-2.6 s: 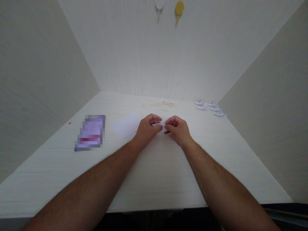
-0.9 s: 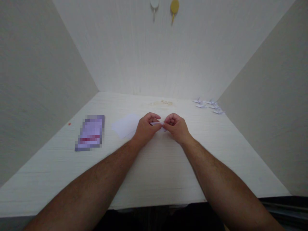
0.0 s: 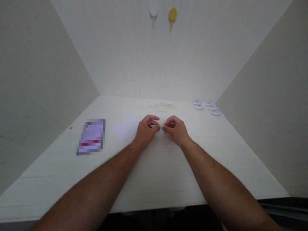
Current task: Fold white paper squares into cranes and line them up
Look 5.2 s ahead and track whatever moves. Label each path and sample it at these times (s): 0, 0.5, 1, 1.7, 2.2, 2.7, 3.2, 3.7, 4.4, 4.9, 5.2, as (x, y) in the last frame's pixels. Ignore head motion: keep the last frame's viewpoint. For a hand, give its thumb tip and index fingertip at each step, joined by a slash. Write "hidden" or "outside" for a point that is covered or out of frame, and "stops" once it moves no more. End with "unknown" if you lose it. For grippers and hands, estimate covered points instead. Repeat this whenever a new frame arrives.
left hand: (161, 127)/(159, 120) (160, 127)/(160, 123) (159, 127)/(159, 123) (161, 126)/(160, 122) (161, 126)/(160, 119) (156, 118)/(159, 119) (166, 129)/(164, 120) (163, 127)/(160, 125) (163, 127)/(162, 130) stops

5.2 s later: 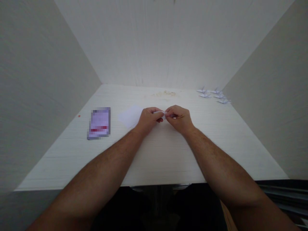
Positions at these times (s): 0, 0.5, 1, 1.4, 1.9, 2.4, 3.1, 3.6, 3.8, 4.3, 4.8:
right hand: (167, 116)/(167, 117) (167, 113)/(168, 110) (167, 113)/(168, 111) stops

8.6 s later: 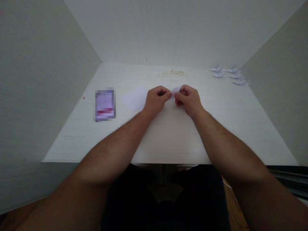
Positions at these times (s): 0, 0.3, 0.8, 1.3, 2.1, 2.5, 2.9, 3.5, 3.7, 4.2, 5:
partly folded white paper: (175, 92) (173, 91) (170, 91) (169, 92) (168, 92) (167, 92) (167, 93) (168, 93) (168, 93) (167, 93) (171, 94)
right hand: (173, 95)/(176, 95) (172, 95)/(176, 96) (174, 94)/(175, 93) (175, 93)/(173, 93) (173, 93)/(174, 94) (173, 93)/(173, 95) (173, 94)/(171, 96) (174, 95)/(169, 95) (173, 96)/(169, 96) (172, 96)/(169, 96) (173, 93)/(176, 95)

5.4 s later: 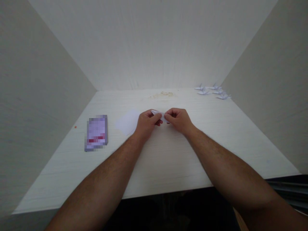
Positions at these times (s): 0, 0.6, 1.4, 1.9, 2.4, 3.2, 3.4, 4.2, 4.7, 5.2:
left hand: (163, 114)/(161, 116) (163, 115)/(161, 116) (162, 113)/(160, 118) (164, 116)/(161, 118) (163, 114)/(160, 118) (161, 112)/(159, 117) (153, 105)/(158, 114) (162, 113)/(159, 107) (164, 116)/(161, 114) (165, 115)/(164, 117)

